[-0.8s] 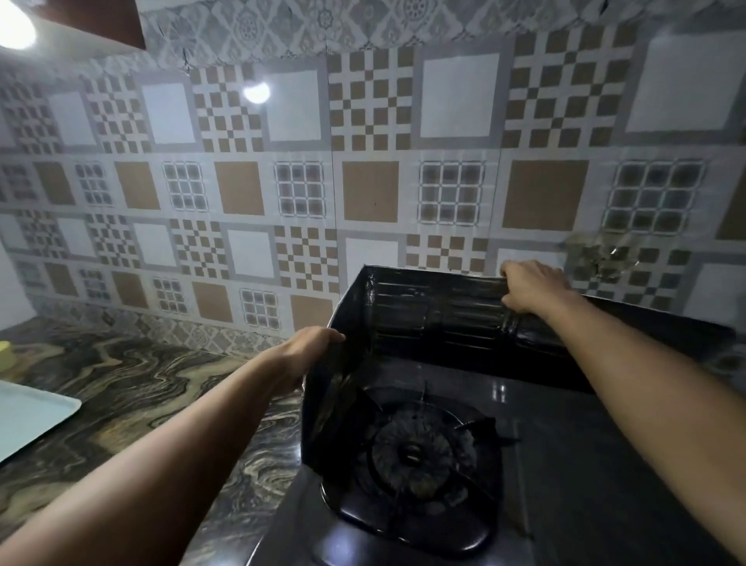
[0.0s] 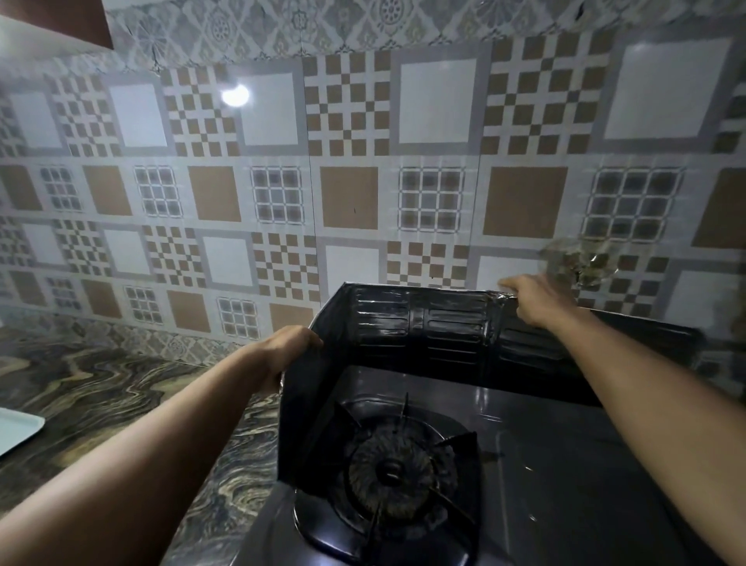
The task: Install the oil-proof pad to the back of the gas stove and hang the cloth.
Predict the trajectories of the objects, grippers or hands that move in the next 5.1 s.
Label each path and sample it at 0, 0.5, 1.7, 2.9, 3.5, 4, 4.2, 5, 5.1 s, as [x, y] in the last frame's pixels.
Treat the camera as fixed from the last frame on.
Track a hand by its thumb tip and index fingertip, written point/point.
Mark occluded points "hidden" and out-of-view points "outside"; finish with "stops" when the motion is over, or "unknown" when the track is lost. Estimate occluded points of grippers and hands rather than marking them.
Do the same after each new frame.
left hand: [319, 350]/[327, 364] [316, 348]/[325, 361] [310, 312]/[322, 358] outside outside outside outside outside outside
right hand: [533, 301]/[498, 282] [540, 300]/[515, 285] [519, 305]/[508, 279] outside outside outside outside outside outside

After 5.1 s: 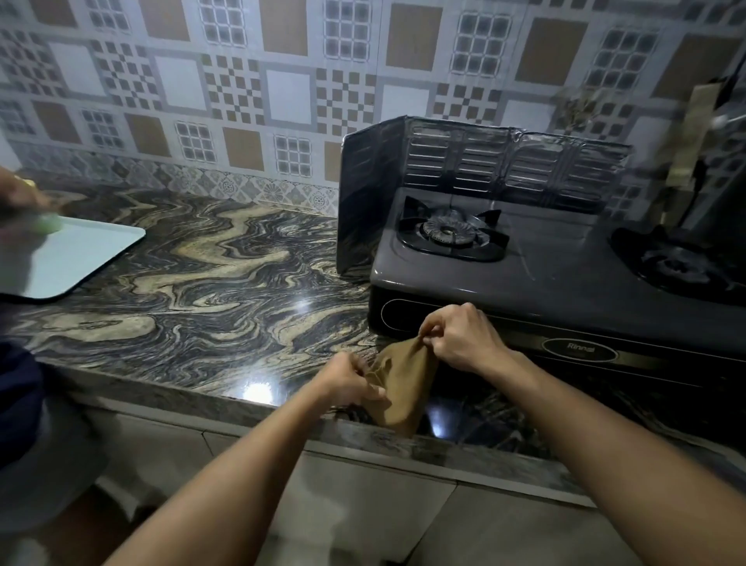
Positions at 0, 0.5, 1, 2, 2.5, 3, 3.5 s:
brown cloth: [403, 383] [410, 304] [450, 250] [566, 175] [619, 143] [612, 153] [588, 151]
left hand: [385, 398]/[369, 391] [374, 273]/[376, 256] [391, 226]/[380, 225] [527, 127]/[549, 127] [574, 111]/[585, 107] [579, 123]/[580, 129] [568, 119]/[550, 128]
right hand: [425, 338]/[417, 331] [459, 275]/[454, 273] [501, 194]/[494, 194] [598, 180]/[592, 180] [664, 119]/[659, 117] [610, 129]/[609, 129] [585, 117]/[589, 125]

